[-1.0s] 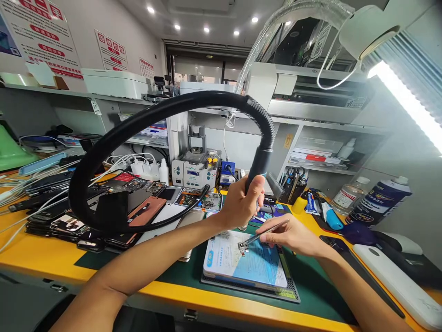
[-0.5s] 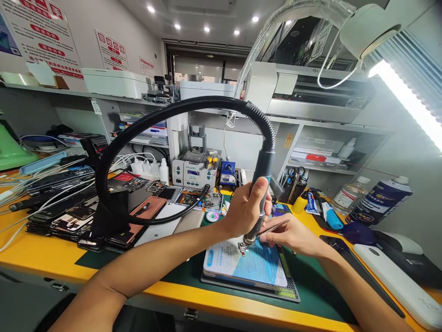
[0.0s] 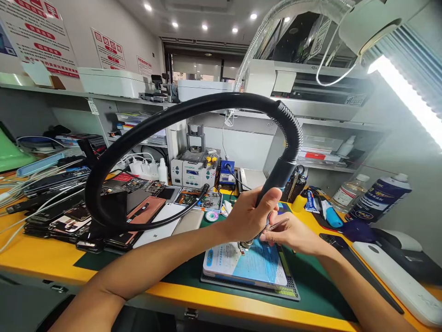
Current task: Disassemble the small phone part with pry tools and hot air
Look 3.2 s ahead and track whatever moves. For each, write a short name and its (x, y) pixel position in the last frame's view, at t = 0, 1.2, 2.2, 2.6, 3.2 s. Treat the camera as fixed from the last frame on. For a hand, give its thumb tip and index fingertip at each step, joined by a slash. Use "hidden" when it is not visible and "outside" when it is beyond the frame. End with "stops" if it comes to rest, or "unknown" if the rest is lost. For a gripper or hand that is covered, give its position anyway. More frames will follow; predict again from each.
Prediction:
hot air gun with black hose: (272, 189) (264, 181) (266, 184) (263, 181) (272, 185)
left hand: (277, 188)/(275, 211) (267, 182)/(272, 206) (271, 182)/(271, 205) (268, 180)/(270, 203) (277, 188)/(272, 211)

